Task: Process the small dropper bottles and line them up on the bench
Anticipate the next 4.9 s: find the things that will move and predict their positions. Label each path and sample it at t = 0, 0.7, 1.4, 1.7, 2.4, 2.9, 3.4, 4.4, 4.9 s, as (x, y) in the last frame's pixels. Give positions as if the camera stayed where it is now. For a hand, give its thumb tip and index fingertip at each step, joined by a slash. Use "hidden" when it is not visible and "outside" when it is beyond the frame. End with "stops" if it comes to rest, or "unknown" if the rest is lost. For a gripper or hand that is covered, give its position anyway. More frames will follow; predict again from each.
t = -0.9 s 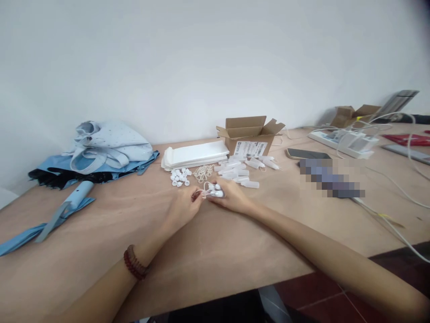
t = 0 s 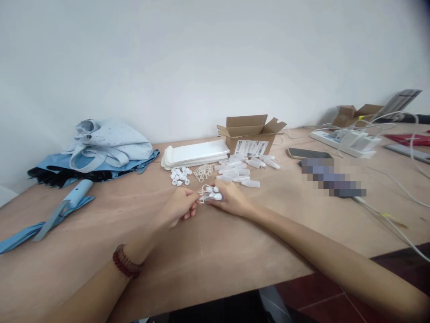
bunch of small translucent dropper bottles: (215, 192) (214, 197) (215, 195) (213, 198) (213, 197) (213, 196) (213, 197) (210, 201) (212, 197)
handful of white bottle caps: (213, 192) (212, 197) (195, 198) (188, 198) (190, 199) hidden hidden (198, 199) (191, 197)
bunch of short cream strings: (203, 195) (203, 201) (201, 198) (205, 206) (202, 203) (202, 202) (201, 201) (203, 205) (204, 207)
left hand: (205, 191)/(199, 204) (207, 200)/(203, 199) (195, 186)/(191, 188) (207, 197)/(205, 196) (203, 191)/(198, 205) (206, 190)/(201, 203) (207, 191)/(199, 204) (213, 199)/(210, 203) (207, 196)/(206, 198)

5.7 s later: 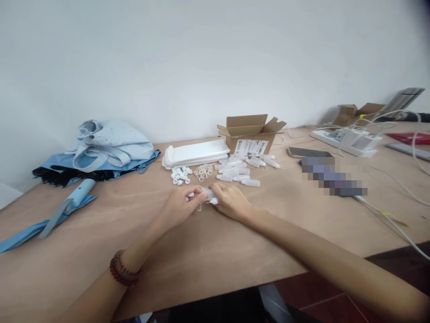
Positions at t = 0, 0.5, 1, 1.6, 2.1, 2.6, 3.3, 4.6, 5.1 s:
handful of white bottle caps: (190, 196) hidden hidden (182, 191) hidden hidden (197, 204) (194, 203) (193, 198)
bunch of short cream strings: (201, 205) (202, 204) (201, 203) (199, 194) (197, 189) (198, 188) stops
left hand: (207, 193)/(203, 202) (205, 191)/(199, 206) (201, 187)/(200, 197) (188, 175)/(195, 184) (214, 203)/(215, 192) (208, 202)/(209, 196) (213, 197)/(209, 207) (204, 190)/(200, 204) (212, 194)/(210, 198)

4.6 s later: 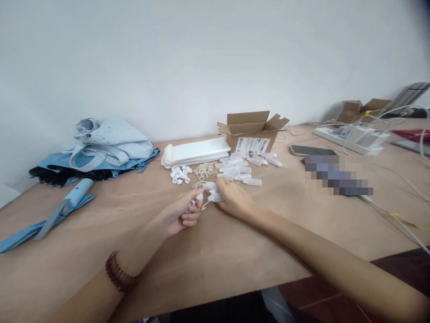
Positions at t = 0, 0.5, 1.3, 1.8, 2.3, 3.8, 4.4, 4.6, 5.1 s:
bunch of small translucent dropper bottles: (214, 191) (215, 190) (214, 190) (213, 192) (212, 192) (217, 188) (221, 186) (222, 185) (225, 183)
handful of white bottle caps: (194, 203) (193, 198) (193, 198) (191, 198) (189, 196) (181, 196) (185, 174) (185, 173) (182, 177)
bunch of short cream strings: (200, 187) (199, 186) (199, 186) (200, 188) (198, 187) (202, 189) (207, 186) (207, 186) (210, 183)
left hand: (205, 189)/(200, 204) (212, 194)/(210, 197) (209, 195)/(208, 196) (206, 193)/(204, 204) (203, 193)/(201, 202) (192, 184)/(191, 193) (193, 167)/(187, 171) (191, 167)/(189, 170) (177, 161)/(180, 164)
right hand: (221, 197)/(216, 189) (213, 196)/(213, 186) (213, 199)/(212, 186) (214, 199)/(215, 192) (214, 199)/(214, 191) (220, 194)/(221, 185) (220, 190)/(224, 184) (222, 192)/(223, 183) (224, 191)/(226, 185)

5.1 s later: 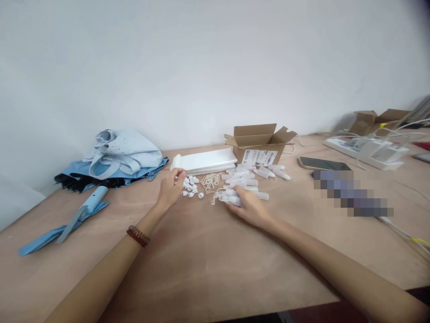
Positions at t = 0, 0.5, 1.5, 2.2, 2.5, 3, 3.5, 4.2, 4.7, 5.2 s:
bunch of small translucent dropper bottles: (232, 196) (232, 195) (227, 206) (227, 206) (227, 209) (227, 208) (251, 179) (228, 203) (240, 191) (240, 192)
handful of white bottle caps: (190, 188) (180, 194) (183, 192) (183, 192) (183, 192) (183, 192) (183, 192) (183, 192) (183, 192) hidden
bunch of short cream strings: (217, 196) (217, 195) (215, 217) (217, 215) (217, 223) (217, 222) (197, 196) (223, 225) (203, 197) (187, 189)
left hand: (186, 174)/(188, 175) (199, 194)/(201, 191) (212, 197)/(218, 212) (220, 208)/(215, 226) (212, 201)/(211, 208) (216, 207)/(209, 217) (199, 195)/(196, 206) (227, 222)/(210, 234) (203, 201)/(196, 214) (184, 181)/(185, 178)
right hand: (230, 204)/(233, 199) (230, 203)/(233, 196) (236, 205)/(221, 195) (231, 206)/(222, 199) (230, 208)/(220, 200) (228, 206)/(221, 200) (248, 182)/(244, 174) (228, 202)/(221, 198) (245, 193)/(236, 186) (245, 195)/(237, 188)

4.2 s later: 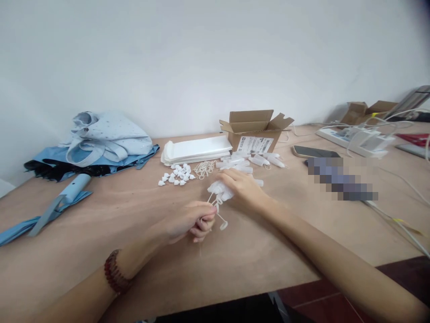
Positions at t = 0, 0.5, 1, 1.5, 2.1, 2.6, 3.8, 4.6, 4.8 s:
bunch of small translucent dropper bottles: (222, 189) (234, 178) (234, 179) (234, 179) (235, 177) (234, 178) (235, 177) (242, 166) (243, 166)
bunch of short cream strings: (217, 212) (195, 184) (179, 177) (179, 178) (190, 164) (196, 165) (208, 165) stops
left hand: (221, 208)/(203, 221) (196, 188)/(189, 201) (176, 169)/(177, 166) (179, 173)/(179, 166) (189, 159)/(187, 162) (194, 162)/(196, 163) (206, 162)/(209, 158) (253, 189)/(241, 154) (251, 182)/(244, 154)
right hand: (222, 188)/(215, 184) (240, 180)/(231, 172) (240, 182)/(232, 175) (239, 182)/(230, 174) (241, 180)/(233, 173) (240, 182)/(232, 174) (244, 179)/(234, 172) (236, 171)/(238, 158) (237, 172)/(239, 160)

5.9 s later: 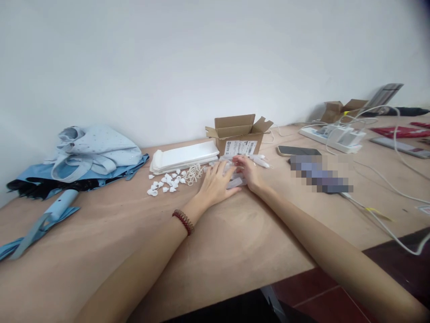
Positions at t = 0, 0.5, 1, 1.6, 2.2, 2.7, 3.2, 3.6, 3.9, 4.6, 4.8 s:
bunch of capped dropper bottles with strings: (258, 161) (255, 157) (257, 160) (254, 161) (248, 163) (247, 163) (253, 153) (258, 157) (255, 158) (248, 156) (215, 182)
left hand: (241, 189)/(237, 168) (242, 191)/(241, 177) (241, 190)/(240, 177) (240, 190)/(239, 178) (240, 190)/(239, 178) (241, 191)/(240, 176) (242, 190)/(239, 171) (240, 187)/(238, 169) (243, 183)/(237, 163) (217, 182)/(214, 171) (202, 178)/(213, 193)
right hand: (240, 159)/(234, 159) (255, 152)/(252, 149) (263, 159)/(260, 155) (259, 160)/(256, 158) (248, 159)/(252, 156) (246, 166)/(247, 160) (250, 158)/(249, 155) (258, 153)/(256, 153) (255, 154)/(252, 154) (245, 160)/(247, 157) (218, 188)/(212, 177)

